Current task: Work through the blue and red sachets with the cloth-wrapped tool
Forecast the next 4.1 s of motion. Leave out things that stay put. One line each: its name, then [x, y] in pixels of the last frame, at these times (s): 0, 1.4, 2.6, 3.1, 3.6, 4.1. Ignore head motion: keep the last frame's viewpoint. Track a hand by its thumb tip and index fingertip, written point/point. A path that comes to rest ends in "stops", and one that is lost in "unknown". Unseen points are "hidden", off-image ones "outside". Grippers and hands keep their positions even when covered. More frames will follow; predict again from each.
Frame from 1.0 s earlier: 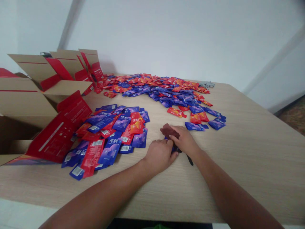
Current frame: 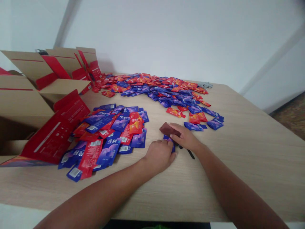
brown cloth-wrapped tool: [171, 131] [167, 137] [170, 131] [167, 136] [173, 129] [178, 126]
left hand: [176, 154]/[171, 146] [173, 154]/[168, 150] [173, 153]/[169, 149] [174, 154]/[169, 150] [165, 148]/[173, 145] [169, 148]/[165, 144]
right hand: [172, 137]/[167, 125] [171, 142]/[161, 134] [172, 136]/[164, 125] [170, 141]/[162, 131] [174, 132]/[170, 123] [179, 126]/[176, 118]

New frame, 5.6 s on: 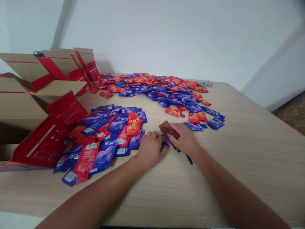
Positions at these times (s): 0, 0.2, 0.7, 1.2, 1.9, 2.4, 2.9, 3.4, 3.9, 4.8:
brown cloth-wrapped tool: [170, 130] [167, 133] [167, 134] [170, 130] [170, 130] [169, 131] [167, 133] [175, 127] [176, 127] [171, 129]
left hand: [165, 146]/[162, 142] [165, 146]/[163, 141] [165, 146]/[163, 141] [165, 146]/[162, 143] [165, 145]/[162, 144] [165, 146]/[162, 144] [165, 146]/[162, 142] [164, 146]/[164, 139] [164, 147]/[169, 146] [170, 155]/[168, 158]
right hand: [170, 135]/[166, 125] [168, 138]/[162, 129] [168, 138]/[162, 128] [170, 133]/[167, 125] [170, 134]/[167, 125] [169, 134]/[165, 126] [167, 138]/[162, 129] [175, 130]/[174, 122] [176, 130]/[174, 122] [172, 133]/[169, 123]

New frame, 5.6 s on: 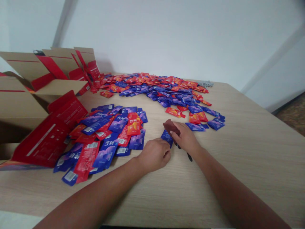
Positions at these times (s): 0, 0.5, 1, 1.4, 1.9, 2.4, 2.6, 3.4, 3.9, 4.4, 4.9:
brown cloth-wrapped tool: [172, 128] [171, 129] [174, 127] [174, 127] [174, 127] [175, 126] [172, 128] [178, 126] [174, 134] [173, 134] [172, 134]
blue sachet: [167, 139] [167, 139] [167, 137] [167, 137] [168, 138] [168, 138] [168, 139] [170, 139] [165, 140] [172, 150] [171, 146]
left hand: [169, 152]/[168, 155] [169, 152]/[168, 156] [169, 154]/[170, 155] [168, 149]/[164, 152] [167, 148]/[169, 141] [166, 149]/[169, 143] [165, 150]/[170, 143] [163, 147]/[170, 143] [158, 143]/[166, 140] [169, 151]/[176, 150] [169, 153]/[172, 149]
right hand: [173, 132]/[170, 123] [172, 133]/[169, 123] [175, 130]/[173, 122] [175, 131]/[173, 122] [175, 131]/[172, 122] [175, 130]/[174, 121] [173, 131]/[171, 123] [178, 130]/[176, 122] [176, 137]/[170, 130] [173, 135]/[169, 128] [173, 137]/[167, 129]

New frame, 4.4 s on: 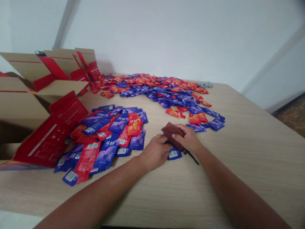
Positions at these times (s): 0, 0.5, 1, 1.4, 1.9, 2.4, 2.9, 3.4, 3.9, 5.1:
blue sachet: [173, 150] [171, 147] [170, 142] [170, 145] [170, 144] [170, 143] [169, 141] stops
left hand: [169, 152]/[177, 151] [169, 153]/[172, 149] [169, 151]/[169, 151] [169, 151]/[167, 153] stops
right hand: [174, 136]/[169, 129] [173, 138]/[168, 129] [173, 135]/[168, 125] [173, 137]/[166, 127] [172, 141]/[162, 130] [174, 139]/[164, 128] [174, 135]/[167, 125] [173, 141]/[163, 132] [174, 133]/[169, 123] [173, 134]/[169, 124]

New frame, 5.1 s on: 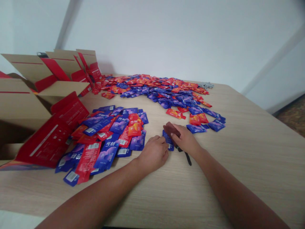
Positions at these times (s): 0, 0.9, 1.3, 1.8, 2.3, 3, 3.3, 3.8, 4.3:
right hand: [173, 134]/[170, 124] [171, 135]/[169, 125] [170, 138]/[166, 127] [170, 137]/[166, 126] [171, 135]/[169, 125] [171, 140]/[165, 128] [170, 138]/[164, 128] [171, 135]/[169, 125] [172, 135]/[169, 125]

